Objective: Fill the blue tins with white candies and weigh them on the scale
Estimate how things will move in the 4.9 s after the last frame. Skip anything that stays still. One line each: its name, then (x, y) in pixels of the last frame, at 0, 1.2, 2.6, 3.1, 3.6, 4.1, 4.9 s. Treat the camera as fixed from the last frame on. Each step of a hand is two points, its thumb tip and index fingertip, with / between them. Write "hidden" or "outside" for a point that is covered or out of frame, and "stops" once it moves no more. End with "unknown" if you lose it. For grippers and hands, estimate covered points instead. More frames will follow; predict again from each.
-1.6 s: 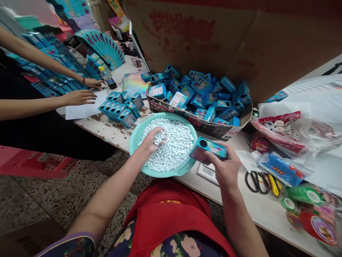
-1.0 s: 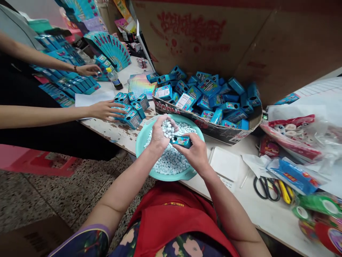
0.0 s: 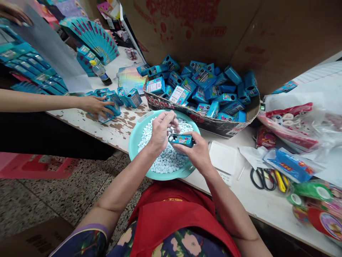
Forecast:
blue candy tin: (182, 141) (207, 143) (177, 141) (179, 143) (178, 140) (232, 150) (231, 154)
left hand: (176, 112)/(175, 118) (182, 146)/(180, 144) (171, 115)/(168, 121) (176, 115)/(171, 120) (173, 108)/(167, 114) (171, 148)/(167, 146) (163, 124)/(164, 127)
right hand: (173, 145)/(180, 137) (201, 142)/(210, 136) (169, 143)/(177, 137) (171, 144)/(178, 138) (173, 143)/(180, 136) (229, 149)/(239, 145) (265, 171)/(268, 170)

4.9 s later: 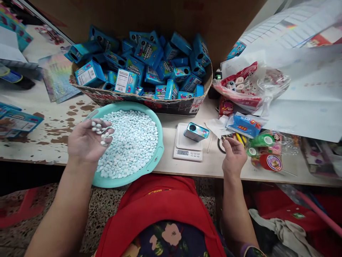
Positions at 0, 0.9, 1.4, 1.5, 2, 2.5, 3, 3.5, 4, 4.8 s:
blue candy tin: (196, 132) (154, 135) (146, 135) (157, 134) (195, 133) (194, 133) (194, 133) (194, 133) (194, 134) (34, 112)
left hand: (106, 124)/(108, 127) (97, 88)/(111, 119) (87, 90)/(106, 117) (94, 99)/(108, 119) (129, 140)/(129, 136) (132, 143)/(133, 141) (133, 150)/(133, 149) (125, 133)/(125, 138) (190, 127)/(194, 130) (47, 117)/(33, 117)
right hand: (224, 140)/(227, 138) (147, 144)/(153, 131) (137, 144)/(144, 131) (151, 144)/(157, 130) (195, 138)/(205, 128) (217, 140)/(221, 138) (211, 140)/(214, 139) (213, 141)/(215, 140) (221, 149)/(222, 147) (170, 75)/(182, 68)

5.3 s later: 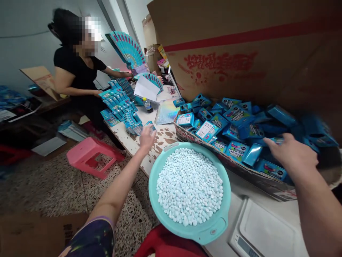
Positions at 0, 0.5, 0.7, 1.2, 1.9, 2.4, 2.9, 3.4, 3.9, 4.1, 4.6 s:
blue candy tin: (301, 153) outside (306, 216) (223, 207) (211, 197) (214, 193) (211, 196) (211, 194) (240, 212) (235, 208) (209, 196)
left hand: (157, 133)/(155, 128) (208, 172)/(202, 165) (208, 181)/(204, 177) (198, 161)/(196, 166) (205, 162)/(200, 161) (211, 159)/(205, 159) (214, 163)/(209, 168) (207, 162)/(205, 168) (215, 194)/(212, 185) (205, 184)/(202, 183) (202, 161)/(198, 161)

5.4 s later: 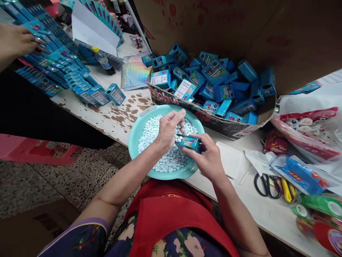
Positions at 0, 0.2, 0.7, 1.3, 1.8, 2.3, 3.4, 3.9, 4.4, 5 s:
blue candy tin: (189, 143) (190, 143) (190, 139) (188, 140) (189, 139) (216, 144) (239, 156) stops
blue candy tin: (223, 108) (223, 108) (223, 108) (223, 108) (223, 108) (223, 108) (229, 107) (218, 148) (217, 149) (311, 212)
handful of white candies: hidden hidden hidden hidden hidden hidden (168, 137) (168, 135) (164, 131) (162, 135)
left hand: (187, 110)/(181, 123) (188, 107)/(182, 121) (189, 101)/(181, 113) (190, 106)/(183, 117) (189, 110)/(181, 119) (182, 148)/(179, 141) (171, 126)/(173, 130) (170, 124)/(171, 127) (168, 118)/(166, 122) (165, 126)/(165, 128)
right hand: (184, 148)/(188, 137) (186, 146)/(190, 135) (186, 144)/(190, 134) (184, 145)/(188, 134) (187, 145)/(192, 135) (217, 150)/(223, 139) (232, 100)/(236, 98) (222, 148)/(231, 135) (227, 148)/(222, 145) (296, 213)/(307, 206)

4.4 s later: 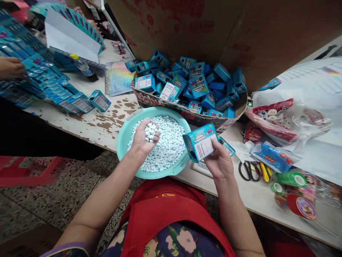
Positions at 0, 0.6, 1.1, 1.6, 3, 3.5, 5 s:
blue candy tin: (201, 143) (278, 184) (236, 170) (170, 137) (170, 137) (172, 138) (168, 138)
handful of white candies: (151, 132) (151, 136) (155, 138) (156, 124) (158, 128) hidden hidden
left hand: (154, 119)/(152, 123) (153, 127)/(152, 129) (156, 127)/(156, 129) (154, 105)/(154, 112) (161, 108)/(162, 116) (158, 106)/(160, 113) (159, 113)/(155, 116)
right hand: (208, 141)/(206, 139) (267, 188)/(276, 181) (233, 170)/(235, 159) (165, 142)/(170, 134) (164, 142)/(168, 134) (169, 144)/(174, 135) (163, 143)/(166, 135)

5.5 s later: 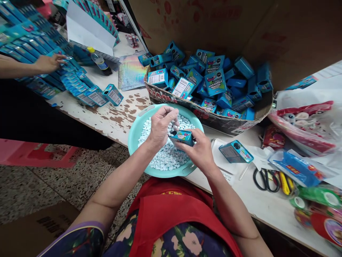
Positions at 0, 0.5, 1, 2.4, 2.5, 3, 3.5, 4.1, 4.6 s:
blue candy tin: (236, 151) (236, 151) (236, 151) (236, 151) (236, 151) (239, 151) (236, 151) (133, 98) (140, 107)
blue candy tin: (182, 137) (182, 136) (184, 136) (283, 201) (273, 205) (260, 196) (258, 193) (232, 150) (232, 150)
left hand: (180, 110)/(175, 115) (180, 109)/(176, 115) (185, 111)/(178, 115) (174, 129)/(176, 127) (179, 127)/(179, 128) (245, 148)/(236, 145) (232, 148)/(231, 148) (137, 99)/(126, 104) (163, 119)/(158, 121)
right hand: (176, 142)/(180, 134) (178, 141)/(182, 133) (179, 141)/(184, 133) (280, 199)/(297, 201) (274, 203)/(287, 204) (264, 198)/(273, 195) (263, 194)/(270, 192) (232, 151)/(239, 147) (268, 178)/(265, 175)

